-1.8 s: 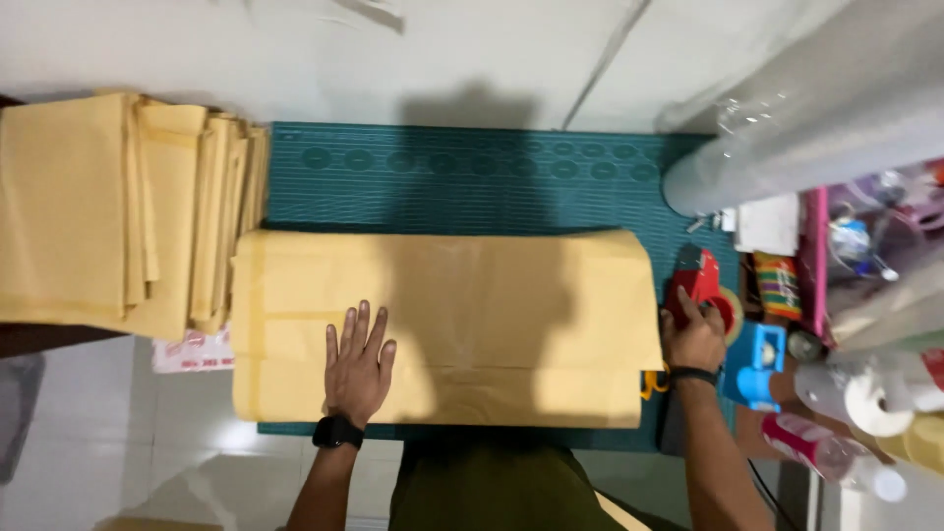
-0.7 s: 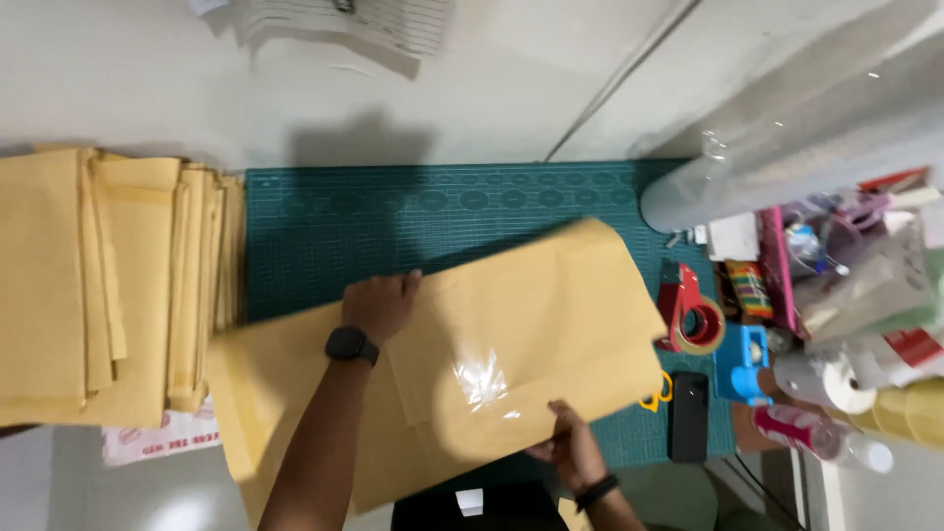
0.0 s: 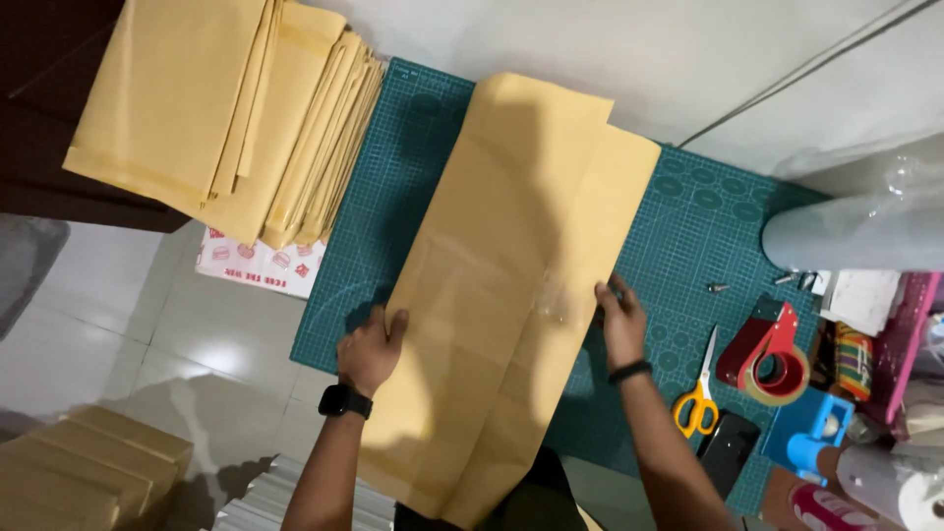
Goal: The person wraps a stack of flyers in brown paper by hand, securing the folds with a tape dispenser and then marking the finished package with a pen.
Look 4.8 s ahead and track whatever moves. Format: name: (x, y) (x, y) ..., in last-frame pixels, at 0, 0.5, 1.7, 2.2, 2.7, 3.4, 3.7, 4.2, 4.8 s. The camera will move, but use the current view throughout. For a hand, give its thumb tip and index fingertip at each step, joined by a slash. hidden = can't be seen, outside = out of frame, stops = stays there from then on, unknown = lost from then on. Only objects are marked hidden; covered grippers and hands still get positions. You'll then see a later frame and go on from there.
brown paper-wrapped package: (501, 295) (490, 305) (513, 257) (511, 243) (508, 260) (511, 286) (512, 278) (517, 292) (516, 283)
left hand: (408, 311)/(388, 325) (441, 400)/(467, 377) (475, 459)/(519, 445) (462, 441)/(496, 468) (451, 429)/(480, 439) (450, 434)/(476, 435) (452, 426)/(485, 437) (452, 426)/(472, 435) (462, 424)/(471, 433)
right hand: (598, 283)/(611, 280) (566, 490)/(576, 484) (493, 458)/(479, 435) (493, 434)/(490, 465) (482, 435)/(468, 423) (492, 459)/(511, 459) (480, 444)/(511, 445) (498, 473)/(478, 466) (478, 435)/(505, 439)

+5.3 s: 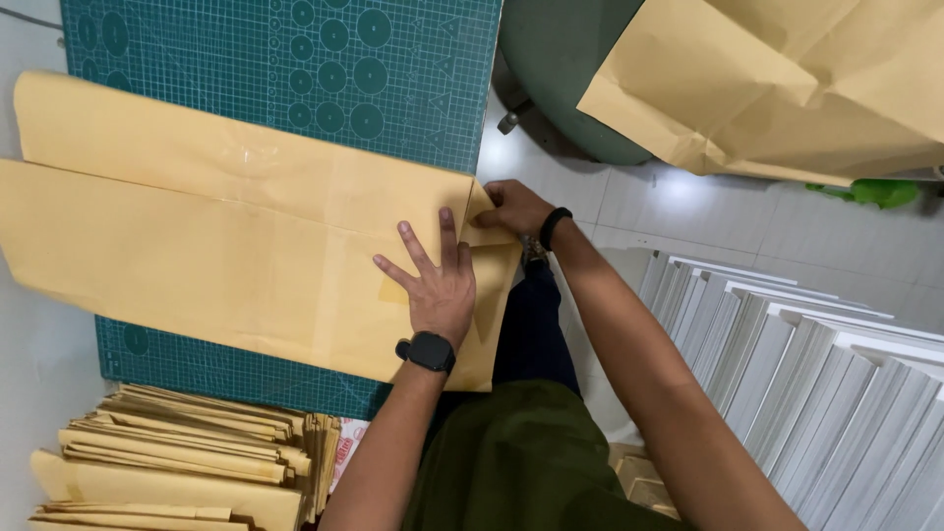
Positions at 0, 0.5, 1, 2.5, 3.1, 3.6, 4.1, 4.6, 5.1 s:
brown paper-wrapped package: (248, 236) (246, 234) (245, 233) (253, 232) (254, 233) (265, 234) (277, 233) (271, 231) (264, 234)
left hand: (449, 261)/(456, 250) (448, 260)/(455, 253) (449, 253)/(455, 248) (443, 252)/(446, 242) (444, 257)/(451, 246) (452, 248)/(456, 246) (452, 256)/(458, 248) (454, 306)/(460, 242) (452, 298)/(458, 241)
right hand: (468, 223)/(472, 209) (465, 223)/(479, 209) (461, 225)/(470, 211) (475, 194)/(484, 192) (501, 246)/(515, 243) (460, 402)/(468, 360) (445, 334)/(459, 335) (439, 323)/(469, 325) (450, 317)/(460, 314)

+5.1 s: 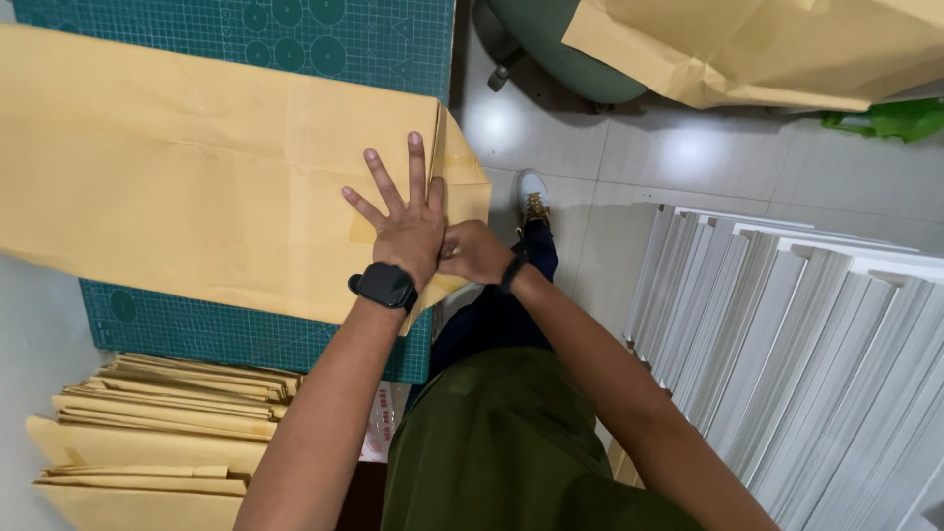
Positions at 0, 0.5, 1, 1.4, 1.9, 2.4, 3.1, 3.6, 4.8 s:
left hand: (432, 242)/(434, 180) (406, 249)/(436, 181) (403, 252)/(434, 185) (403, 243)/(434, 184) (403, 241)/(434, 184) (403, 240)/(434, 184) (418, 225)/(438, 184) (414, 252)/(437, 182) (437, 197)/(441, 178)
right hand: (432, 263)/(442, 260) (428, 292)/(436, 272) (425, 281)/(438, 271) (434, 293)/(440, 276) (431, 283)/(443, 277) (435, 285)/(446, 288) (467, 257)/(470, 253) (448, 270)/(445, 291) (420, 294)/(417, 272)

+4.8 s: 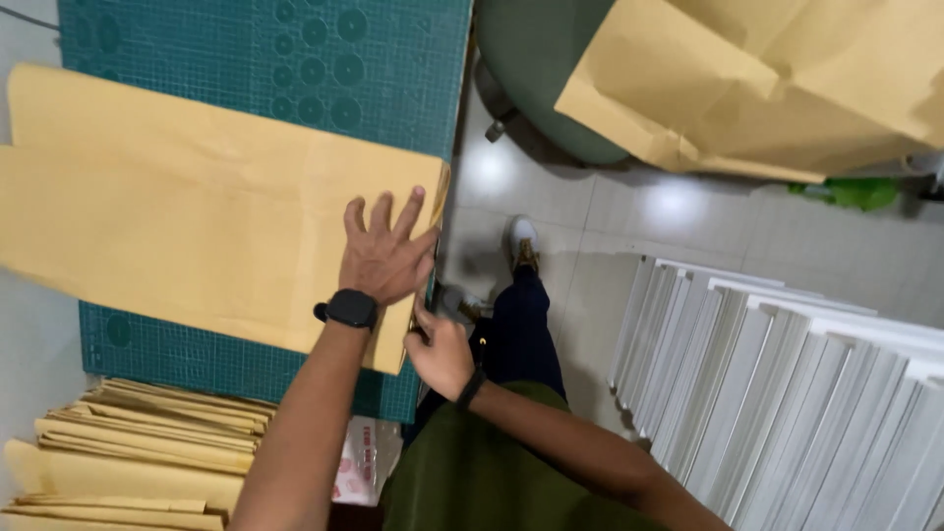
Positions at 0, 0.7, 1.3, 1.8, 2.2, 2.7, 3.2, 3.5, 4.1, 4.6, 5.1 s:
brown paper-wrapped package: (221, 218) (216, 233) (211, 228) (198, 216) (194, 207) (195, 201) (227, 221) (250, 217) (264, 220) (257, 218) (256, 219)
red tape dispenser: hidden outside outside (517, 155) (505, 160) (501, 166) (480, 276) (444, 347) (431, 412) (412, 408) (437, 421)
right hand: (408, 335)/(406, 314) outside outside (528, 152)/(495, 118) (519, 157)/(478, 145) (511, 165)/(472, 145) (497, 275)/(491, 234) (452, 348)/(456, 302) (436, 415)/(431, 369) (418, 405)/(398, 372) (439, 429)/(421, 387)

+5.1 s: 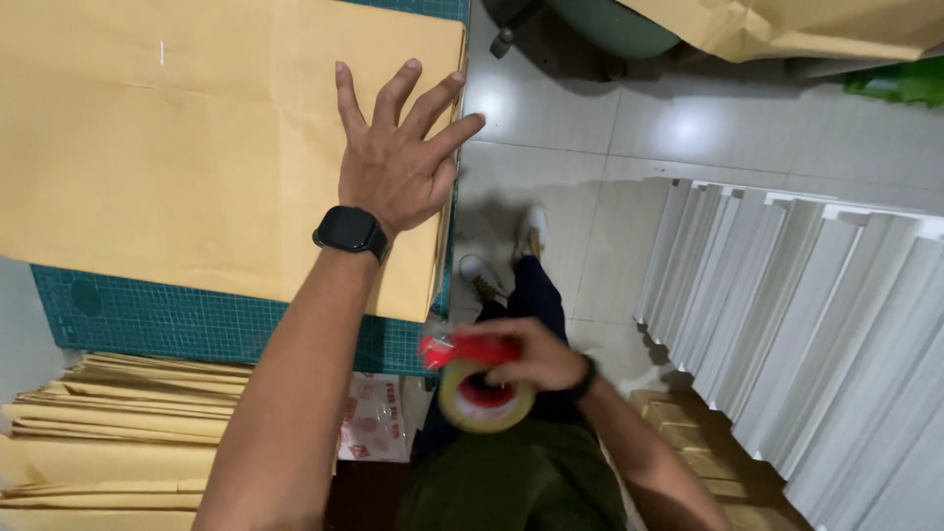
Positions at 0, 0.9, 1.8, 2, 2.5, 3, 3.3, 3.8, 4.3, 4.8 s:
brown paper-wrapped package: (221, 140) (199, 154) stops
red tape dispenser: (479, 378) (630, 118) (512, 175) (496, 251) (450, 412) (467, 370) (429, 430) (559, 412) (604, 206) (565, 103)
left hand: (446, 150)/(471, 130) (572, 20)/(564, 44) outside (403, 21)/(407, 8) (493, 367)/(516, 339) (451, 350)/(462, 329) (416, 345)/(424, 327) (499, 385)/(503, 377) (527, 95)/(521, 118) outside/(367, 11)
right hand: (482, 386)/(455, 337) (644, 167)/(656, 85) (528, 178)/(516, 127) (509, 260)/(504, 209) (458, 382)/(445, 361) (458, 345)/(444, 332) (429, 412)/(411, 393) (573, 430)/(559, 400) (609, 266)/(617, 190) (581, 79)/(548, 36)

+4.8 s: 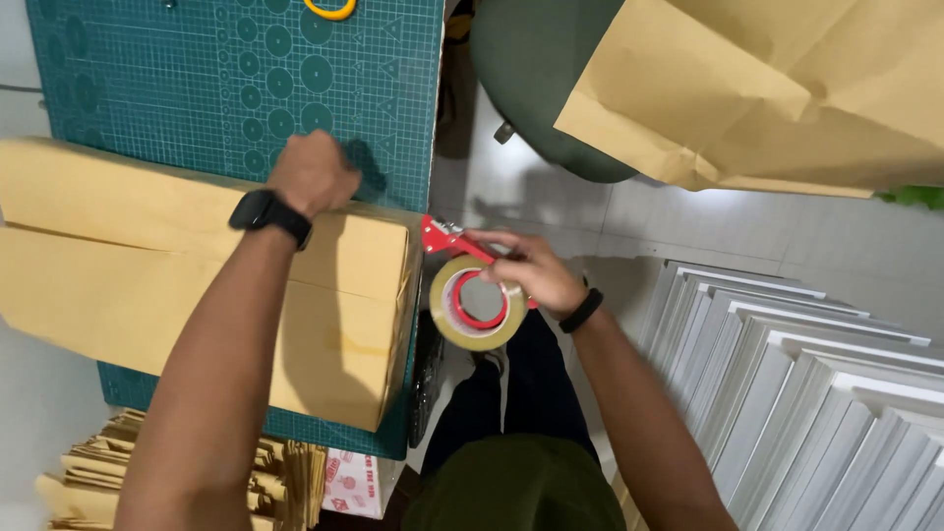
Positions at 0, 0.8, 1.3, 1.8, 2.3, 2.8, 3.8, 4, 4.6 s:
red tape dispenser: (475, 285) (417, 411) (389, 510) (379, 513) outside outside (345, 431) (363, 396) (367, 362)
left hand: (346, 179)/(344, 185) (424, 299)/(433, 272) (387, 425)/(393, 393) (381, 440)/(400, 409) (360, 530)/(386, 471) (358, 506)/(366, 488) (366, 410)/(368, 400) (373, 399)/(372, 397) (317, 406)/(289, 421)
right hand: (485, 272)/(469, 230) (423, 410)/(419, 360) (393, 507)/(388, 457) (374, 508)/(360, 472) outside outside (380, 425)/(329, 438) (398, 391)/(351, 400) (399, 354)/(356, 363)

